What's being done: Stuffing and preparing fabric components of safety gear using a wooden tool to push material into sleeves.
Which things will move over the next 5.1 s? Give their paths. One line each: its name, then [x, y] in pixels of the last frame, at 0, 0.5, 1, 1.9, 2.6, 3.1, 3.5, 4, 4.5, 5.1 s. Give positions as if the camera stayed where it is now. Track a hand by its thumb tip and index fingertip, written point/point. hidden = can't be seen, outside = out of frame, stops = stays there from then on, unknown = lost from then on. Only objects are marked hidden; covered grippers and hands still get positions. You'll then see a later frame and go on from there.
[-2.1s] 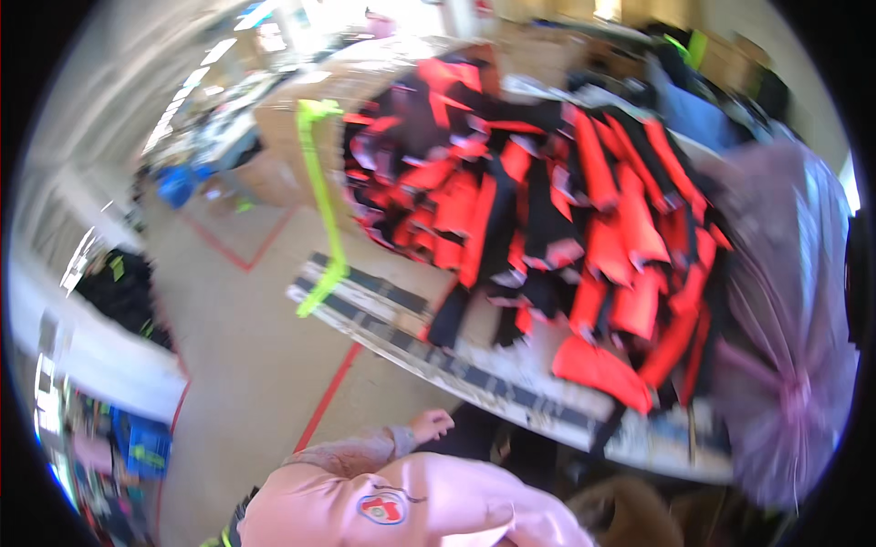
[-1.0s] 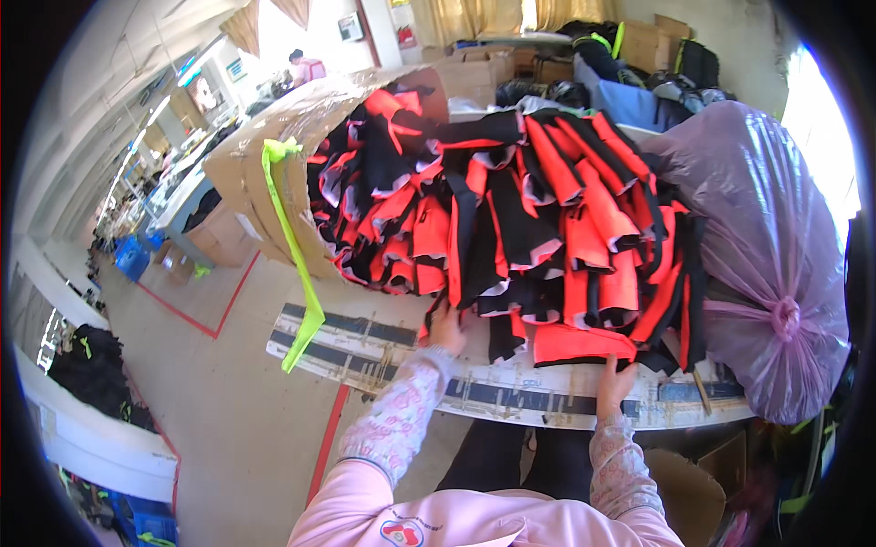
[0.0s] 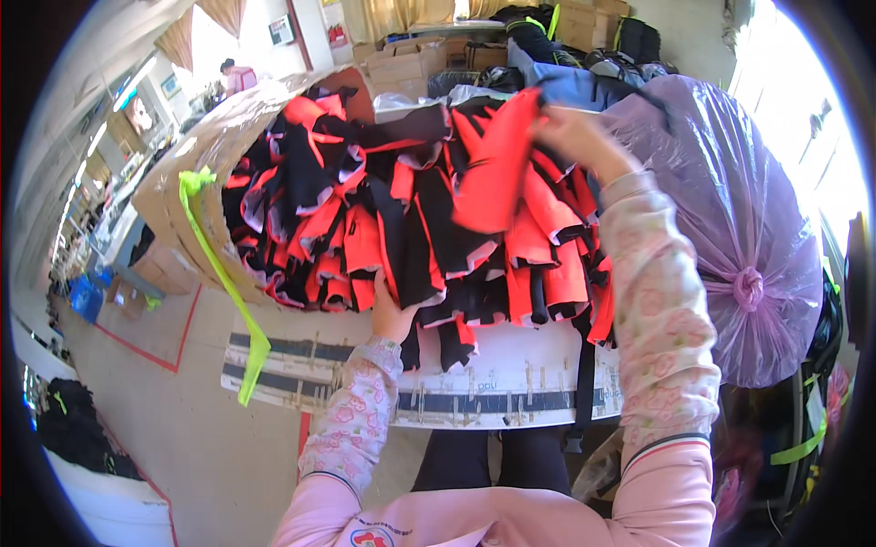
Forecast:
orange and black fabric sleeve: [495, 164] [470, 175] [470, 175] [470, 175] [470, 175] [474, 113] hidden hidden hidden hidden
orange zippered fabric sleeve with strap: [614, 295] [614, 295] [608, 311] [617, 273] [583, 254] [678, 194] hidden hidden hidden hidden
black and orange fabric sleeve: [372, 243] [367, 188] [374, 203] [369, 204] hidden hidden hidden hidden hidden hidden
left hand: [418, 299]/[382, 271] [306, 199]/[296, 159] [361, 252]/[361, 231] [398, 294]/[404, 254] [565, 268]/[582, 250] [452, 72]/[471, 63] [373, 190]/[373, 181] [420, 259]/[416, 234] [446, 323]/[449, 281] [534, 398]/[535, 391]
right hand: [532, 130]/[546, 120] [608, 357]/[624, 340] [572, 392]/[588, 378] [607, 124]/[566, 73] [605, 315]/[631, 284] [688, 193]/[720, 156] [431, 163]/[445, 130] [581, 279]/[592, 262] [657, 347]/[663, 336] [672, 359]/[675, 348]

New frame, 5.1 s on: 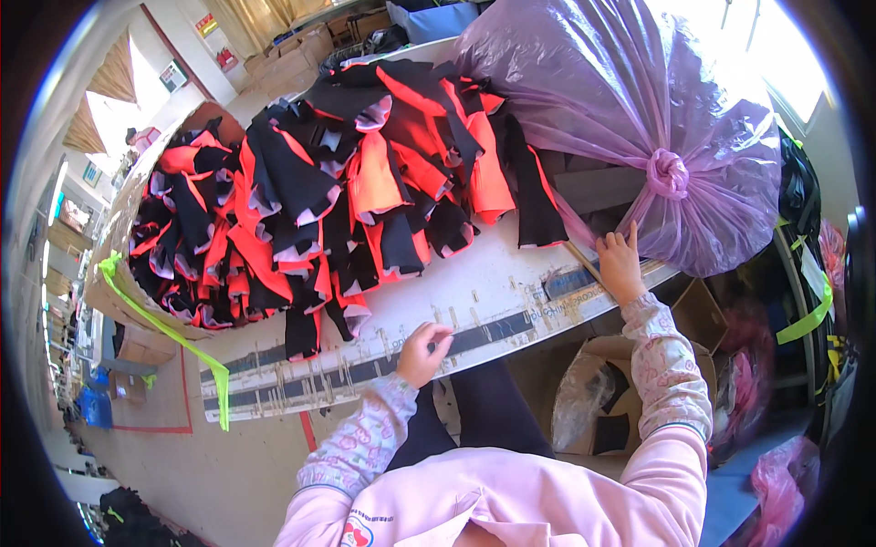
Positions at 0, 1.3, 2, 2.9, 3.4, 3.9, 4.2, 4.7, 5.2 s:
wooden stick: [584, 261] [584, 261] [579, 268] [525, 397] [507, 396] [511, 407] [515, 382] [519, 406] [532, 400]
black and orange fabric sleeve with strap: [534, 196] [504, 337] [494, 317] [502, 319] [495, 312] [497, 312] [511, 310] [506, 311] [493, 321]
left hand: [449, 342]/[448, 335] [494, 377]/[499, 362] [495, 359]/[510, 362] [506, 370]/[513, 362] [509, 364]/[521, 366] [504, 358]/[520, 360] [514, 362]/[522, 360] [506, 361]/[518, 363] [506, 369]/[510, 374]
right hand: [605, 258]/[604, 246] [479, 325]/[497, 284] [598, 292]/[599, 288] [542, 416]/[537, 432] [530, 416]/[526, 431] [529, 443]/[521, 456] [523, 388]/[515, 401] [538, 442]/[536, 455] [555, 410]/[555, 426]

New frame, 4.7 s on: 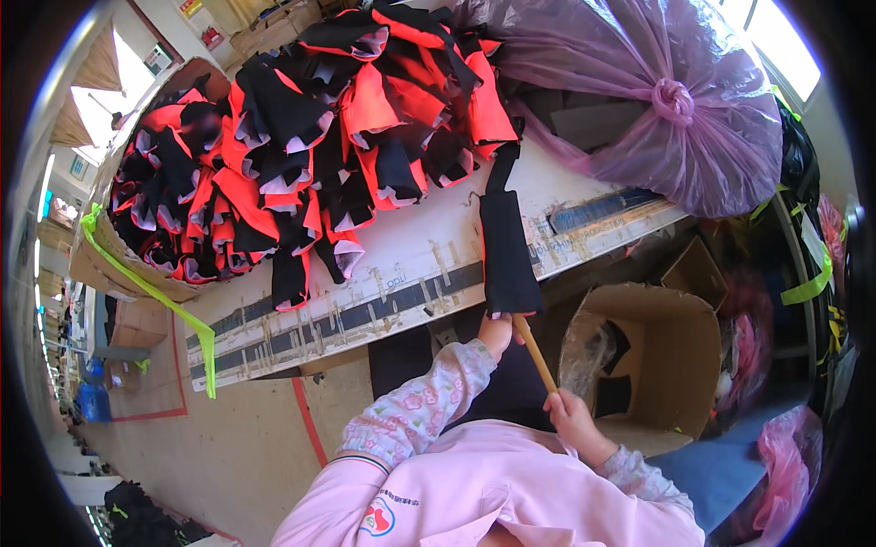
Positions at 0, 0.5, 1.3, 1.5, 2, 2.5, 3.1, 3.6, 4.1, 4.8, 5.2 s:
wooden stick: [531, 345] [547, 333] [585, 316] [613, 247] [588, 193] stops
black and orange fabric sleeve with strap: [508, 253] [494, 265] [468, 246] [463, 255] [468, 270] [474, 250] [488, 250] [496, 252] stops
gray foam pad: [597, 124] [597, 124] [597, 124] [597, 124] [597, 124] [566, 284] [545, 335] [490, 331] hidden hidden hidden
left hand: [510, 303]/[523, 306] [510, 314]/[515, 320] [487, 285]/[503, 292] [487, 300]/[501, 305] [488, 315]/[500, 317] [496, 297]/[509, 299] [520, 306]/[525, 296] [510, 308]/[515, 297] [514, 317]/[519, 307] [495, 305]/[501, 296] [496, 305]/[502, 301]
right hand: [551, 390]/[548, 406] [568, 353]/[569, 371] [647, 350]/[640, 353] [664, 293]/[658, 287] [551, 135]/[553, 119] [618, 308]/[590, 273] [545, 387]/[539, 351] [515, 348]/[501, 317] [504, 325]/[502, 314] [484, 316]/[483, 309] [488, 309]/[485, 305]

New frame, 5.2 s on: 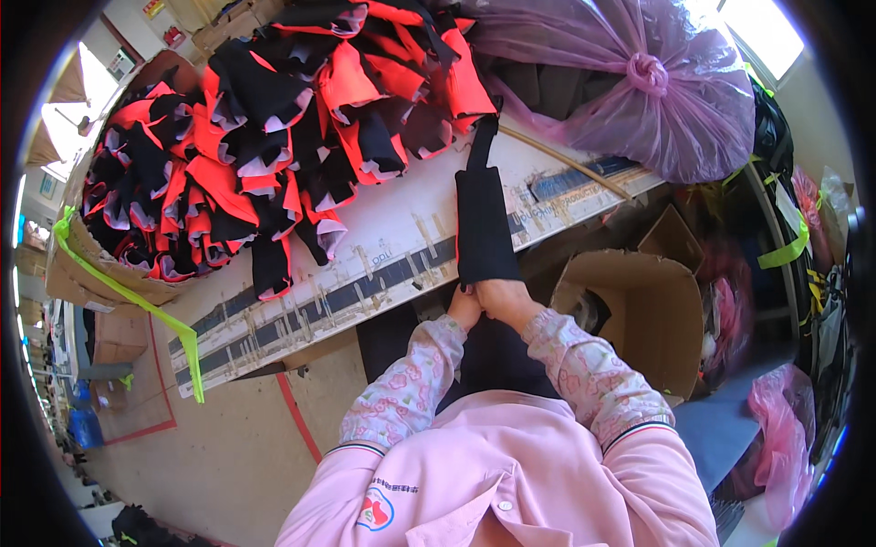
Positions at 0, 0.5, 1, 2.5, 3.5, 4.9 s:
black and orange fabric sleeve with strap: [485, 226] [485, 224] [481, 226] [462, 215] [489, 227] [652, 285]
left hand: [482, 276]/[488, 272] [484, 277]/[488, 266] [482, 279]/[491, 285] [478, 268]/[490, 281] [499, 274]/[508, 292] [458, 271]/[469, 267]
right hand: [476, 280]/[472, 276] [474, 278]/[473, 270] [479, 289]/[474, 293] [475, 268]/[469, 247] [523, 295]/[511, 272] [694, 295]/[687, 276]

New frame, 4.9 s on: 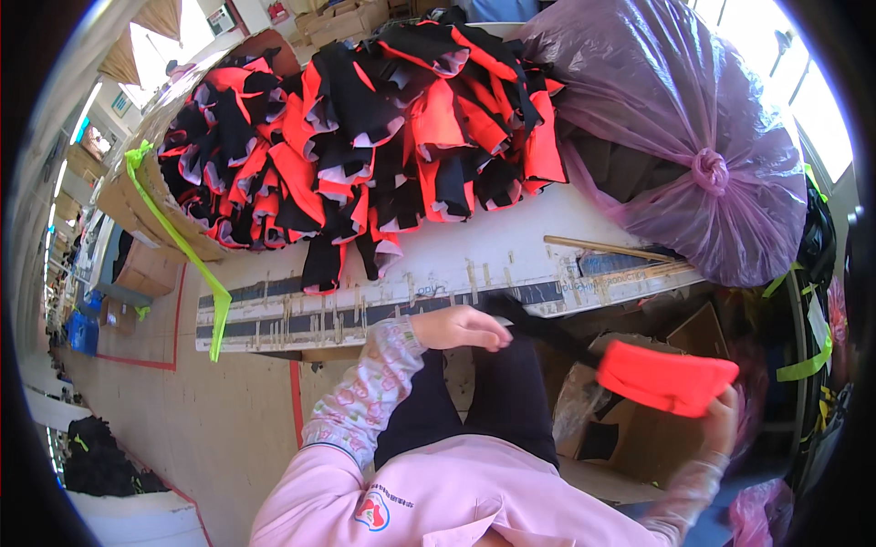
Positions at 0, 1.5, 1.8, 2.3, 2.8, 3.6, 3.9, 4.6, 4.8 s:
wooden stick: [609, 248] [609, 248] [609, 248] [609, 248] [609, 248] [609, 248] [609, 248] [559, 353] [546, 395]
black and orange fabric sleeve with buckle strap: hidden [536, 295] [530, 290] [494, 296] [501, 295] [512, 302] [509, 290] stops
left hand: [494, 322]/[504, 320] [503, 335]/[508, 315] [508, 347]/[506, 316] [496, 342]/[506, 328] [496, 336]/[509, 332] [497, 341]/[504, 331] [504, 333]/[518, 329] [508, 335]/[524, 332] [509, 333]/[526, 334]
right hand: [701, 395]/[700, 376] [519, 332]/[540, 289] [526, 307]/[557, 267] [498, 317]/[504, 290] [525, 348]/[514, 312] [487, 289]/[511, 251] [548, 265]/[544, 246] [617, 401]/[607, 404] [591, 449]/[581, 458]

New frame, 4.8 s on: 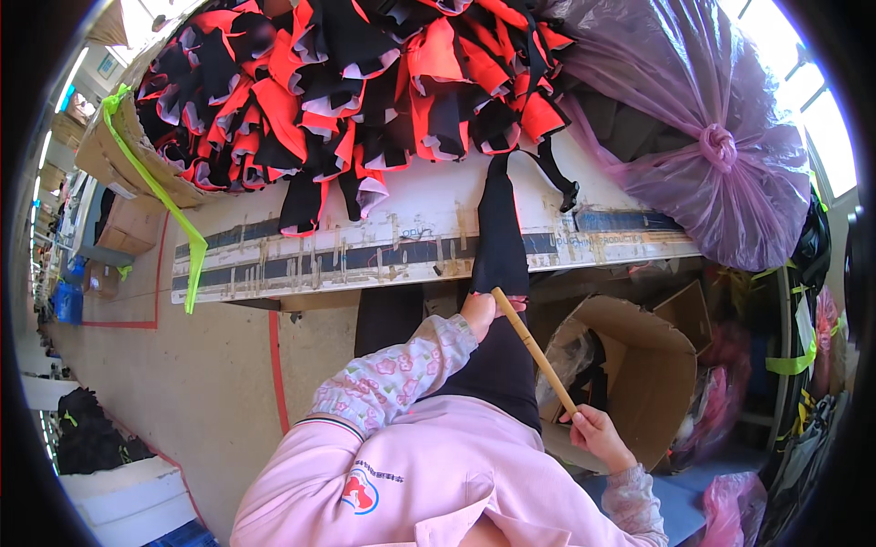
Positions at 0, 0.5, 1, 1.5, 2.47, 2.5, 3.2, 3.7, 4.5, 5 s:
wooden stick: [535, 353] [534, 353] [526, 332] [514, 303] [531, 315] [527, 313] [524, 301] [611, 214] [611, 148] [611, 148]
black and orange fabric sleeve with buckle strap: [500, 235] [500, 241] [501, 244] [493, 238] [513, 248] [515, 251] [501, 236] [487, 228] stops
gray foam pad: hidden hidden hidden hidden hidden hidden hidden [634, 130] [634, 130] [593, 110]
right hand: [577, 415]/[567, 424] [569, 417]/[558, 428] [549, 387]/[546, 400] [522, 311]/[517, 327] [524, 331]/[514, 343] [522, 325]/[512, 337] [514, 321]/[505, 333] [634, 280]/[636, 275] [601, 161]/[605, 153] [608, 127]/[602, 123]

